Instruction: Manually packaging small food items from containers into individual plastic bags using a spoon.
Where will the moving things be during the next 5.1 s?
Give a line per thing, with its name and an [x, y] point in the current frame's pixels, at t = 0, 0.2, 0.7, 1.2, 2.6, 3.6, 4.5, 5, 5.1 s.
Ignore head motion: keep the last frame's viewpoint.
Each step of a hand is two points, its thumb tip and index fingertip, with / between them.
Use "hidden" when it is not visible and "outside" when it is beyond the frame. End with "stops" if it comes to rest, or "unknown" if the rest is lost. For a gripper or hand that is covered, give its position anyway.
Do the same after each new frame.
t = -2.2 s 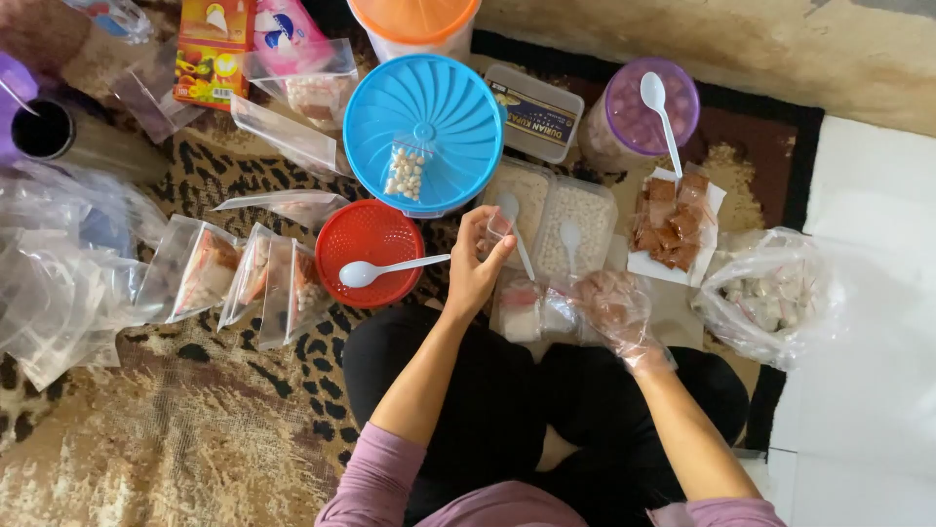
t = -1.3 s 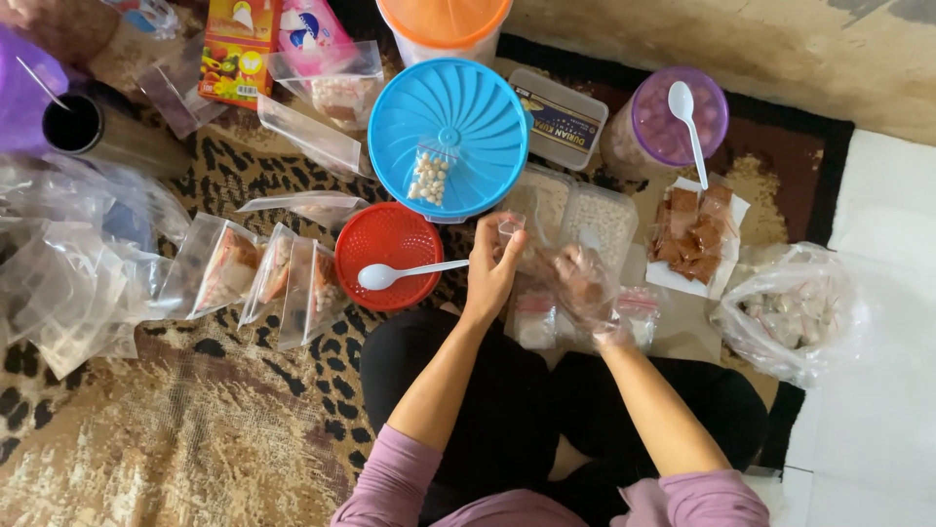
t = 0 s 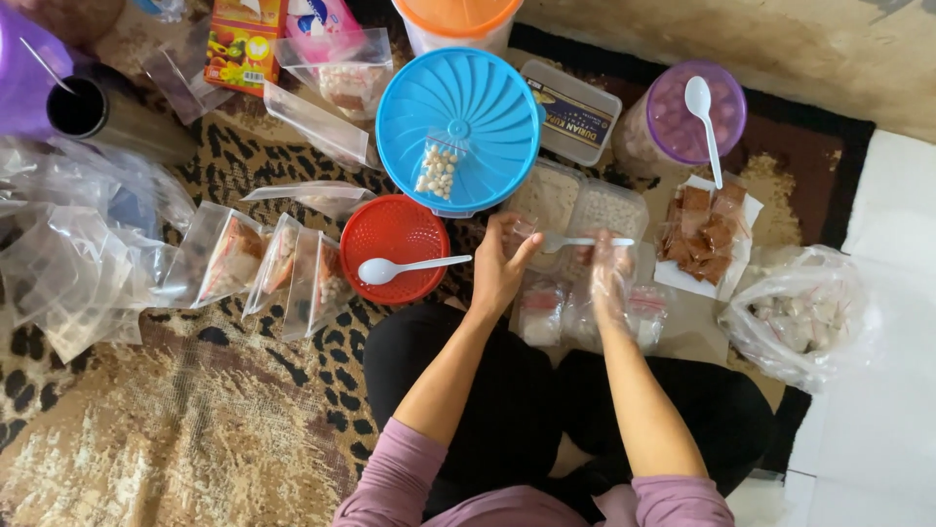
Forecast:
white plastic spoon: [585, 242] [601, 243] [627, 229] [575, 240] [561, 260] [588, 238] [590, 244] [631, 235] [629, 234]
small clear zip bag: [518, 237] [528, 242] [531, 243] [535, 242] [521, 235] [516, 233] [518, 237] [537, 240] [537, 240]
left hand: [544, 234]/[518, 216] [554, 247]/[532, 221] [561, 255]/[538, 220] [562, 259]/[539, 220] [547, 232]/[518, 207] [541, 227]/[512, 208] [543, 231]/[513, 211] [555, 249]/[533, 217] [556, 250]/[533, 218]
right hand: [599, 227]/[583, 236] [631, 238]/[604, 239] [663, 219]/[636, 223] [581, 226]/[568, 228] [532, 264]/[536, 250] [603, 233]/[594, 231] [604, 238]/[594, 238] [665, 232]/[645, 229] [666, 229]/[644, 227]

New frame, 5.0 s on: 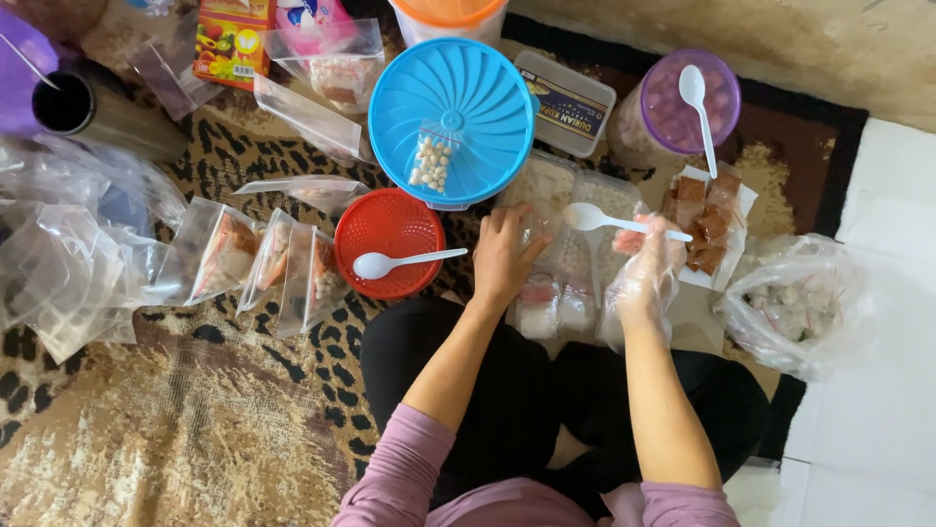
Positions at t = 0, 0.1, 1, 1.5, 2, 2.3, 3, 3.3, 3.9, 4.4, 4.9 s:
white plastic spoon: [626, 224] [624, 223] [566, 239] [586, 228] [572, 237] [580, 238] [581, 239] [564, 249] [585, 236] [593, 239] [615, 222]
small clear zip bag: [532, 231] [532, 232] [530, 232] [529, 231] [509, 224] [511, 226] [508, 225] [507, 226] [508, 226] [512, 228] [524, 226]
left hand: [551, 240]/[528, 208] [551, 241]/[528, 209] [553, 239]/[527, 204] [556, 239]/[531, 204] [531, 219]/[503, 195] [530, 218]/[500, 194] [531, 220]/[500, 196] [530, 219]/[500, 194] [530, 219]/[499, 195] [533, 225]/[504, 200] [545, 237]/[523, 205]
right hand: [661, 221]/[640, 219] [661, 218]/[639, 217] [565, 233]/[556, 231] [601, 226]/[587, 222] [568, 250]/[554, 231] [591, 266]/[581, 251] [576, 235]/[568, 231] [559, 255]/[552, 253] [600, 231]/[589, 230] [620, 232]/[604, 228] [657, 221]/[630, 216]

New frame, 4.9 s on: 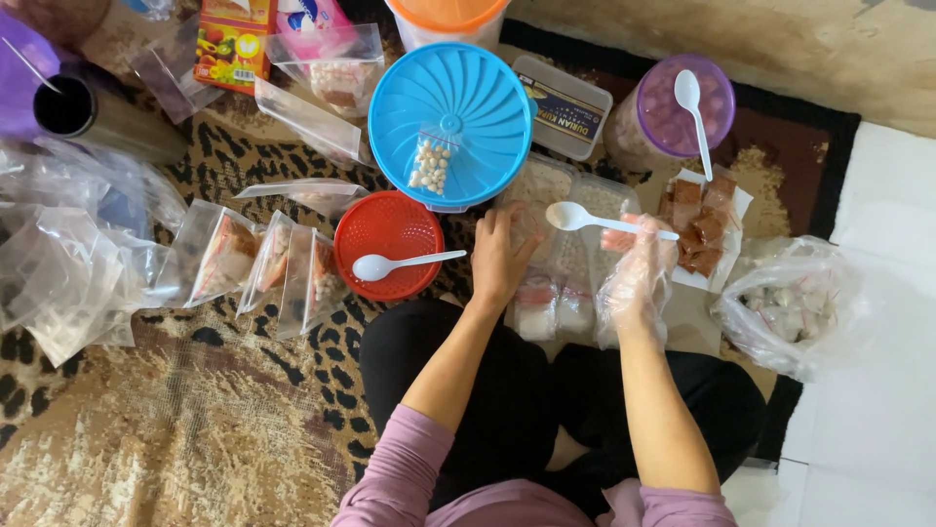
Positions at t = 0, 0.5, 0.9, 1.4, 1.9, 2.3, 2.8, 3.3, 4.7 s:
white plastic spoon: [611, 224] [564, 240] [606, 219] [576, 239] [574, 243] [589, 241] [603, 220] [558, 230] [581, 237]
left hand: [542, 239]/[521, 208] [545, 240]/[520, 210] [536, 228]/[509, 206] [531, 221]/[503, 200] [529, 223]/[503, 201] [531, 227]/[505, 202] [539, 240]/[519, 207] [542, 241]/[520, 209] [530, 226]/[504, 204]
right hand: [653, 224]/[626, 218] [555, 238]/[545, 234] [645, 220]/[621, 215] [589, 234]/[579, 229] [578, 239]/[569, 236] [617, 239]/[604, 234] [647, 214]/[626, 211] [568, 227]/[560, 225] [598, 229]/[588, 229]

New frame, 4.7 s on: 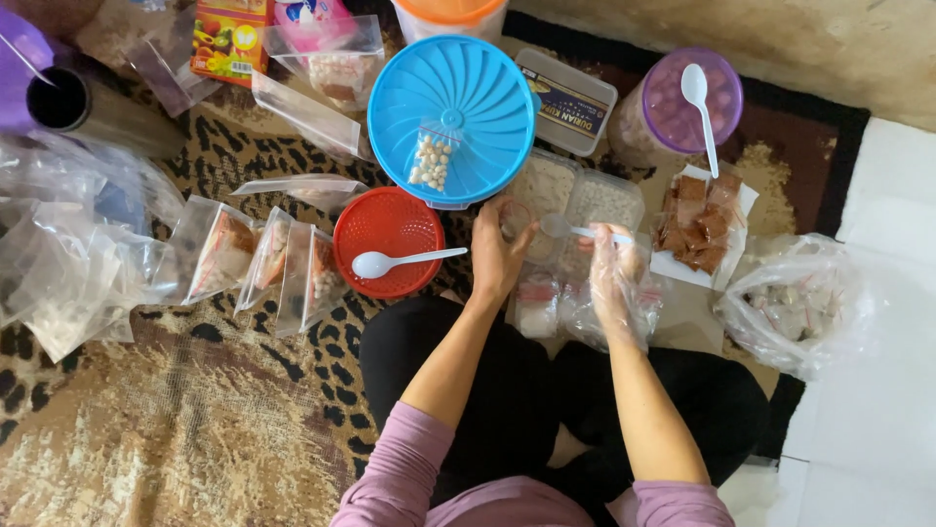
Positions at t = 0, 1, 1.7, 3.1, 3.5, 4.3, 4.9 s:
white plastic spoon: [585, 233] [612, 218] [600, 217] [530, 241] stops
small clear zip bag: [513, 224] [521, 225] [518, 224] [533, 244] [541, 239] [569, 298] [580, 411]
left hand: [534, 221]/[507, 198] [541, 234]/[519, 202] [541, 231]/[516, 202] [527, 240]/[523, 236] [540, 235]/[533, 233] [571, 317]/[567, 302] [568, 394]/[566, 380]
right hand: [603, 225]/[592, 224] [653, 215]/[631, 214] [643, 217]/[624, 211] [541, 242]/[551, 246] [552, 241]/[559, 229] [606, 294]/[606, 290] [606, 425]/[610, 420]

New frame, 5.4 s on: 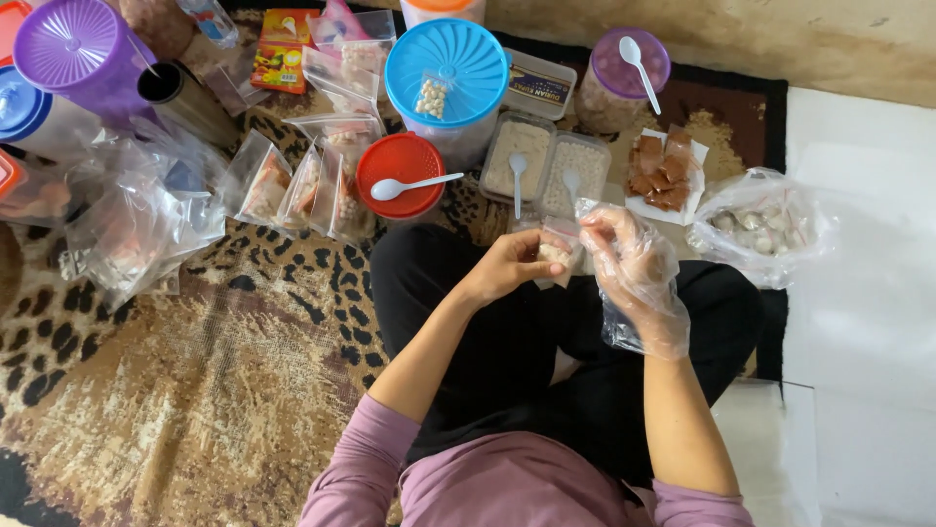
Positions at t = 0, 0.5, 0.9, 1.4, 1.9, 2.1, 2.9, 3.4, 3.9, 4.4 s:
white plastic spoon: [518, 186] [518, 186] [518, 186] [518, 186] [518, 186] [518, 186] [559, 153] [551, 159] [553, 155] [549, 161]
small clear zip bag: [557, 250] [555, 243] [561, 226] [553, 205] [546, 162] [506, 147] [498, 139] [489, 131] stops
left hand: [568, 274]/[570, 251] [571, 259]/[566, 237] [570, 227]/[560, 192] [574, 211]/[551, 182] [558, 168]/[546, 148] [518, 143]/[508, 125] [509, 136]/[499, 123] [498, 121]/[497, 124] [509, 137]/[489, 124] [511, 123]/[490, 117]
right hand: [580, 229]/[584, 221] [568, 241]/[576, 243] [571, 228]/[580, 228] [555, 209]/[563, 218] [542, 163]/[546, 165] [567, 162]/[570, 149] [564, 142]/[559, 143] [565, 138]/[559, 142] [569, 135]/[562, 138] [564, 140]/[558, 147]

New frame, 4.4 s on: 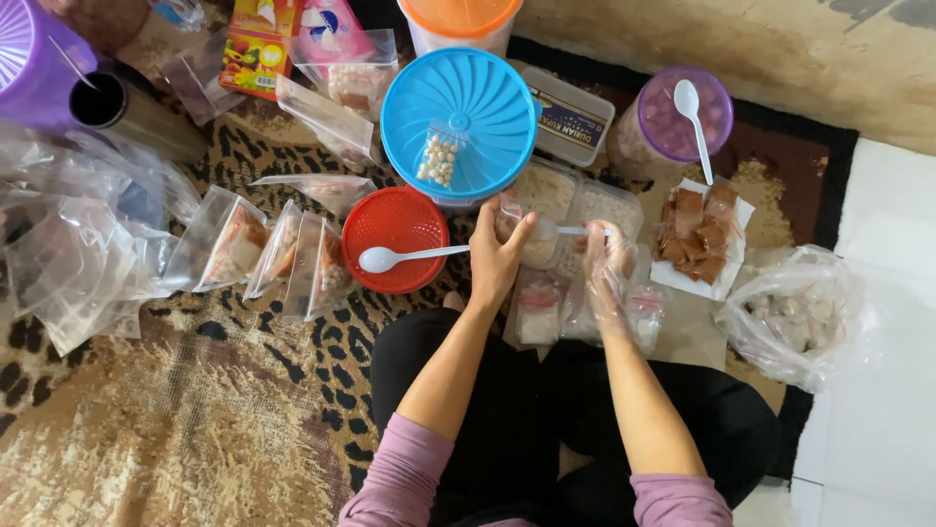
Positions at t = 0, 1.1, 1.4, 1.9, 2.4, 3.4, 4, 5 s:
white plastic spoon: [572, 230] [591, 220] [566, 229] [585, 227] [576, 238] [555, 233] [563, 233] [528, 229]
small clear zip bag: [509, 221] [532, 231] [528, 231] [515, 226] [515, 227] [522, 231] [518, 228] [535, 243]
left hand: [536, 216]/[508, 194] [556, 238]/[532, 207] [558, 234]/[532, 203] [539, 225]/[516, 204] [540, 225]/[519, 204] [547, 235]/[522, 207] [542, 228]/[520, 208] [540, 242]/[532, 238]
right hand: [595, 223]/[586, 226] [630, 211]/[608, 216] [589, 222]/[573, 223] [618, 225]/[605, 224] [605, 233]/[595, 233] [571, 229]/[564, 232] [569, 255]/[563, 231] [542, 241]/[561, 247]

